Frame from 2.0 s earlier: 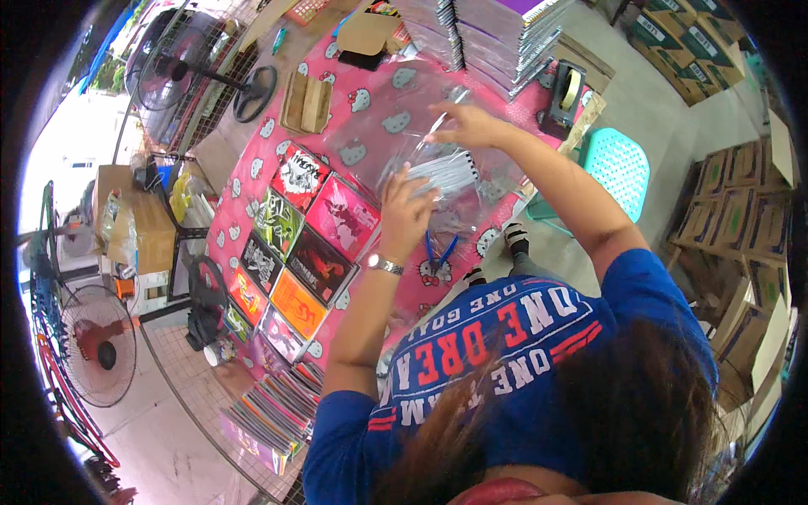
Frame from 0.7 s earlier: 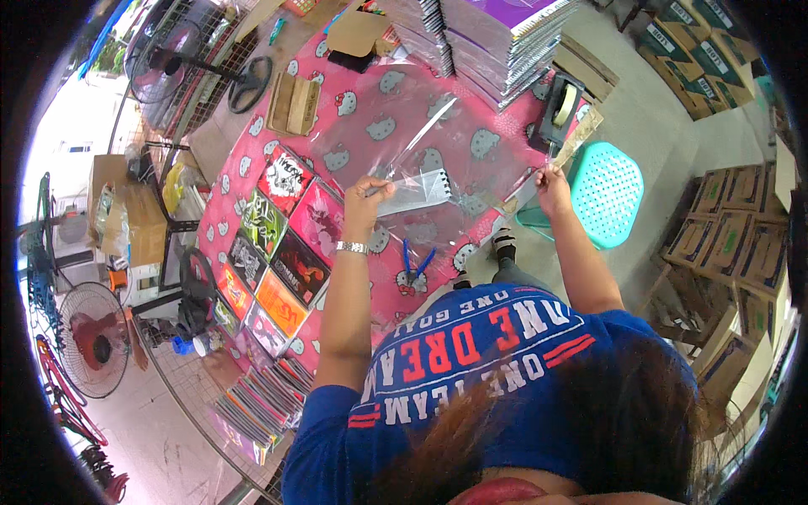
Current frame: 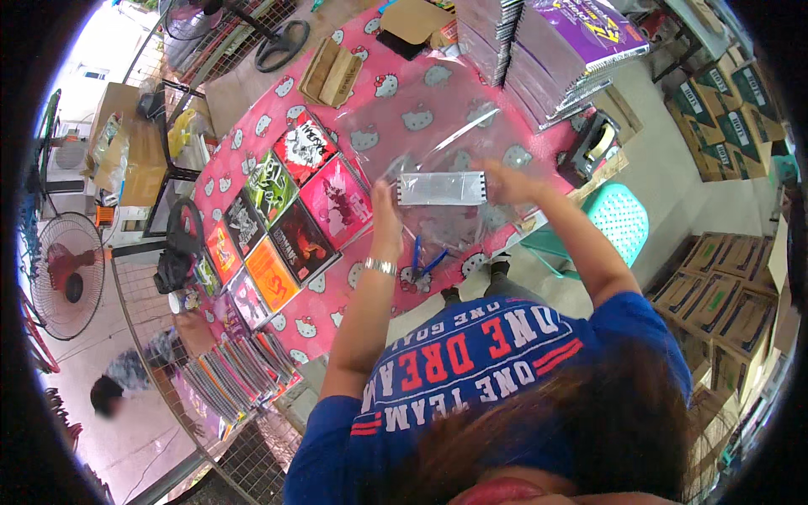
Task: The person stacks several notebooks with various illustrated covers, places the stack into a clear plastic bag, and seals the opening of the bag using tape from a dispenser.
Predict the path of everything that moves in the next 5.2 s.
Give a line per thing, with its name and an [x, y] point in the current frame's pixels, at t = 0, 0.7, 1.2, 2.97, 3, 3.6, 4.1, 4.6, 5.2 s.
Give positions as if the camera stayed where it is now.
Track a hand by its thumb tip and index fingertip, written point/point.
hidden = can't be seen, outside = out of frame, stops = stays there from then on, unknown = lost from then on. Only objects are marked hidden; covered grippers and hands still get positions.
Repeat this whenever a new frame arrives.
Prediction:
plastic-wrapped bundle of spiral notebooks: [441, 188] [612, 9] hidden hidden hidden hidden hidden hidden hidden
purple Track & Field notebook: [197, 407] [197, 407] [197, 407] [197, 407] [197, 407] [337, 353] [294, 404] [184, 440] [195, 387]
stack of illustrated spiral notebooks: hidden hidden hidden hidden hidden hidden hidden [218, 450] [208, 419]
left hand: [391, 185]/[388, 176] [224, 300]/[218, 283] [190, 379]/[191, 384] [398, 428]/[394, 443] [403, 427]/[398, 442] [417, 427]/[412, 441] [395, 422]/[396, 427] [217, 449]/[217, 430] [176, 398]/[185, 387]
right hand: [475, 195]/[464, 172] [637, 17]/[640, 36] [418, 103]/[435, 77] [326, 347]/[326, 345] [326, 347]/[327, 343] [333, 349]/[330, 343] [291, 397]/[291, 395] [213, 439]/[204, 447] [203, 385]/[203, 373]

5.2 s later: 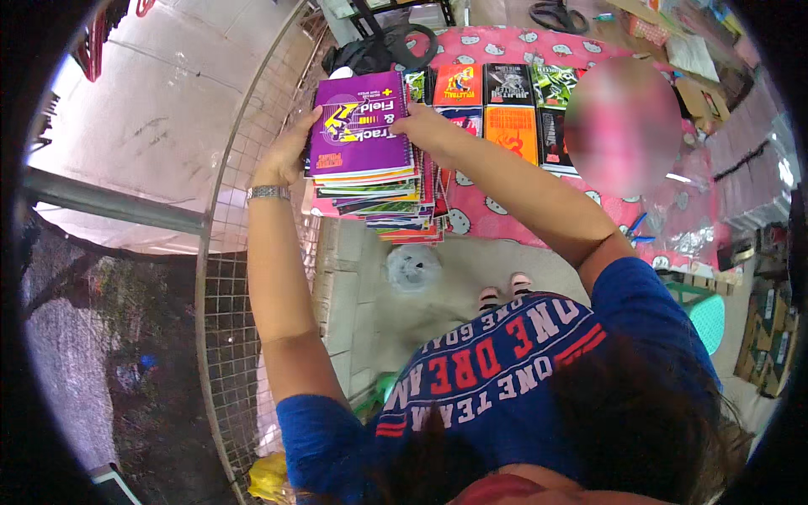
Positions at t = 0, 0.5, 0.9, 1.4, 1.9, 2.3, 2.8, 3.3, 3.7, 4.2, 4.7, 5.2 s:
purple Track & Field notebook: [360, 124] [359, 106] [625, 223] [690, 189] [670, 196] hidden hidden hidden hidden hidden hidden hidden
stack of illustrated spiral notebooks: [362, 158] [386, 114] [637, 249] [687, 198] [672, 206] [684, 188] [678, 171] [670, 178] [686, 169] [686, 169] [676, 174] [670, 173]
clear plastic wrapping sheet: [688, 208] [688, 208] [688, 208] [688, 208] [688, 208] [688, 208] [688, 208] [688, 208] [693, 180] [707, 172] [698, 171] [700, 162]
left hand: [320, 107]/[333, 117] [284, 113]/[323, 92] [572, 160]/[599, 170] [667, 211]/[668, 185] [662, 208]/[665, 180] [661, 205]/[663, 181] [657, 161]/[655, 152] [651, 157]/[649, 153] [667, 203]/[665, 180] [627, 153]/[628, 145] [672, 225]/[675, 197] [668, 221]/[672, 194]
right hand: [386, 128]/[386, 124] [478, 120]/[465, 49] [655, 280]/[672, 233] [686, 227]/[698, 204] [672, 221]/[683, 204] [691, 205]/[713, 179] [692, 179]/[693, 195] [660, 234]/[660, 223] [658, 231]/[656, 224] [705, 193]/[703, 191] [687, 182]/[678, 184] [666, 146]/[661, 144]

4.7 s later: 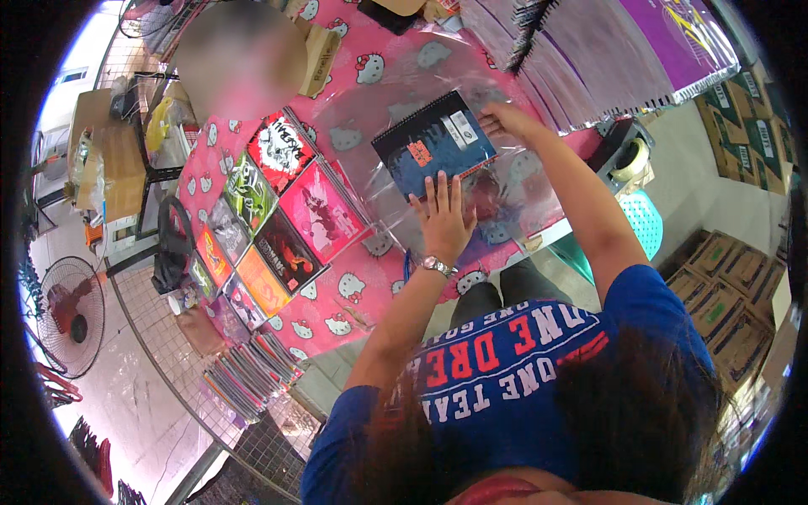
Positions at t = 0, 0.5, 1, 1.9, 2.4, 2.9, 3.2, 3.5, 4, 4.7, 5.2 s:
stack of illustrated spiral notebooks: [434, 148] [424, 155] [423, 155] [425, 155] [435, 156] [428, 149] [433, 152] [427, 150] [424, 156] [428, 145] [448, 137]
clear plastic wrapping sheet: [437, 158] [425, 156] [421, 151] [431, 158] [443, 155] [439, 147] [443, 152] [435, 149] [423, 157] [429, 149] [450, 138]
left hand: [476, 211]/[456, 177] [467, 210]/[448, 176] [465, 206]/[449, 177] [417, 165]/[403, 139] [414, 159]/[411, 153] [416, 164]/[405, 148] [455, 190]/[413, 146] [443, 194]/[415, 153] [447, 196]/[421, 162] [390, 107]/[374, 110] [341, 126]/[395, 108]
right hand: [480, 109]/[473, 118] [395, 122]/[397, 111] [394, 93]/[388, 87] [418, 142]/[407, 128] [418, 218]/[418, 179] [604, 183]/[611, 181] [608, 191]/[603, 192] [537, 192]/[539, 195] [437, 165]/[443, 154] [447, 201]/[441, 157] [507, 110]/[486, 94]

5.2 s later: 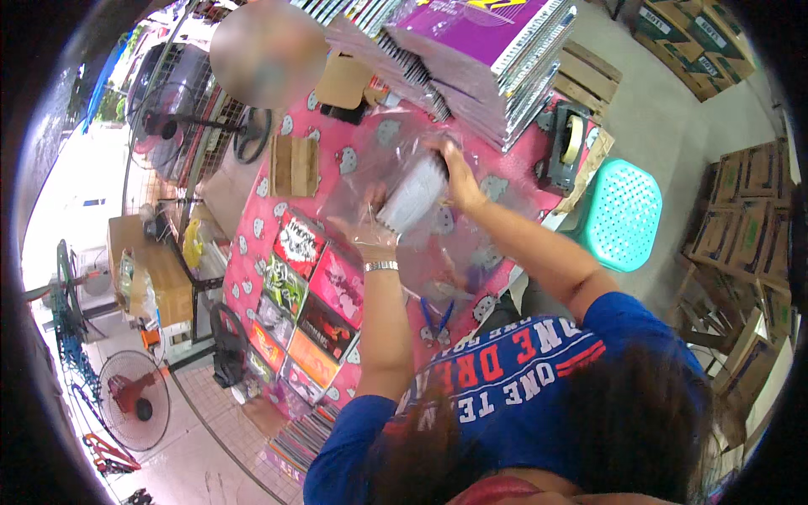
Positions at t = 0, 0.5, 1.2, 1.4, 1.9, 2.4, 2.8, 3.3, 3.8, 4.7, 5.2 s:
stack of illustrated spiral notebooks: [413, 193] [421, 244] [426, 250] [421, 258] [429, 247] [425, 247] [428, 251] [421, 246] [428, 249] [439, 241] [438, 244]
clear plastic wrapping sheet: [413, 193] [421, 242] [419, 247] [415, 254] [424, 243] [421, 242] [423, 245] [421, 241] [423, 245] [437, 237] [433, 240]
left hand: [332, 213]/[370, 185] [353, 234]/[380, 226] [426, 304]/[415, 293] [378, 296]/[376, 280] [387, 227]/[376, 203] [324, 238]/[334, 236] [431, 268]/[417, 252] [478, 272]/[449, 236] [471, 265]/[448, 235] [420, 233]/[411, 221] [438, 255]/[423, 238]
right hand: [443, 153]/[430, 146] [443, 185]/[438, 188] [466, 256]/[436, 243] [462, 262]/[430, 245] [465, 266]/[440, 249] [463, 267]/[434, 246] [465, 261]/[437, 242] [566, 175]/[566, 182] [424, 229]/[425, 216] [433, 217]/[429, 209] [457, 248]/[413, 212]

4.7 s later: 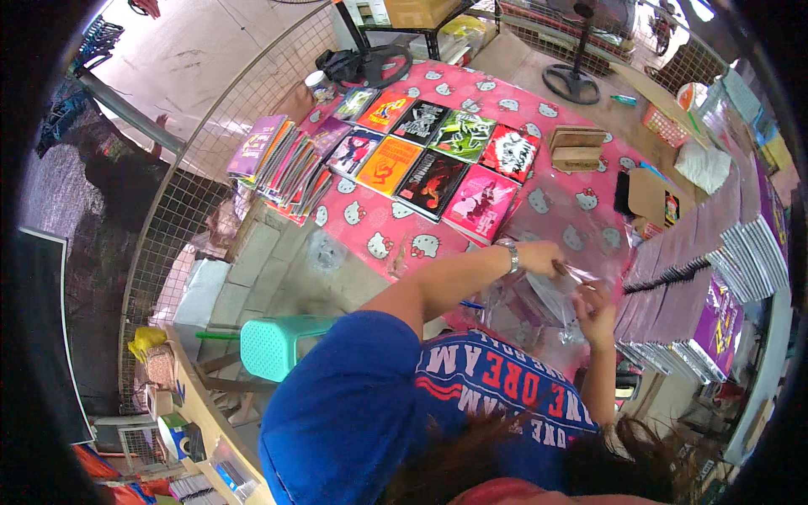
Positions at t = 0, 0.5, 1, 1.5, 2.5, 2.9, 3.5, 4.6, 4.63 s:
stack of illustrated spiral notebooks: [553, 295] [551, 295] [558, 292] [550, 282] [537, 287] [538, 292] [543, 287] [547, 289] [549, 290]
clear plastic wrapping sheet: [555, 293] [555, 290] [561, 290] [550, 282] [539, 290] [538, 292] [543, 287] [547, 289] [549, 290]
left hand: [555, 277]/[560, 267] [538, 294]/[552, 281] [552, 282]/[554, 270] [538, 296]/[560, 277] [522, 284]/[560, 283] [526, 304]/[527, 273] [529, 276]/[538, 261] [529, 292]/[546, 276] [530, 293]/[544, 279]
right hand: [580, 292]/[584, 288] [550, 312]/[581, 274] [570, 285]/[574, 270] [603, 315]/[602, 317] [571, 307]/[566, 314] [559, 266]/[580, 263] [543, 316]/[578, 295] [543, 325]/[553, 313] [544, 325]/[553, 313]

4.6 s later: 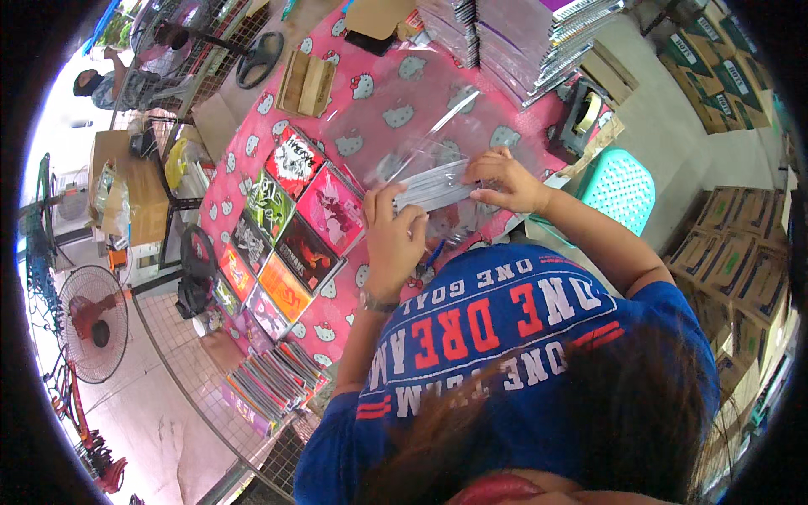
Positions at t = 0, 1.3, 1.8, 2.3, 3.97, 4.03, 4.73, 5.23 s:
stack of illustrated spiral notebooks: [433, 187] [437, 184] [436, 184] [429, 189] [433, 186] [431, 188] [433, 179] [414, 153]
clear plastic wrapping sheet: [433, 187] [435, 177] [434, 179] [425, 183] [433, 186] [431, 188] [433, 179] [414, 153]
left hand: [428, 216]/[416, 195] [475, 227]/[453, 186] [468, 223]/[457, 185] [465, 225]/[446, 188] [408, 184]/[404, 172] [406, 181]/[403, 170] [409, 166]/[405, 147] [341, 149]/[351, 141]
right hand: [476, 200]/[465, 183] [553, 147]/[551, 137] [551, 164]/[550, 165] [431, 192]/[444, 171] [575, 143]/[571, 145] [577, 145]/[572, 146] [434, 166]/[435, 158] [452, 177]/[443, 115]

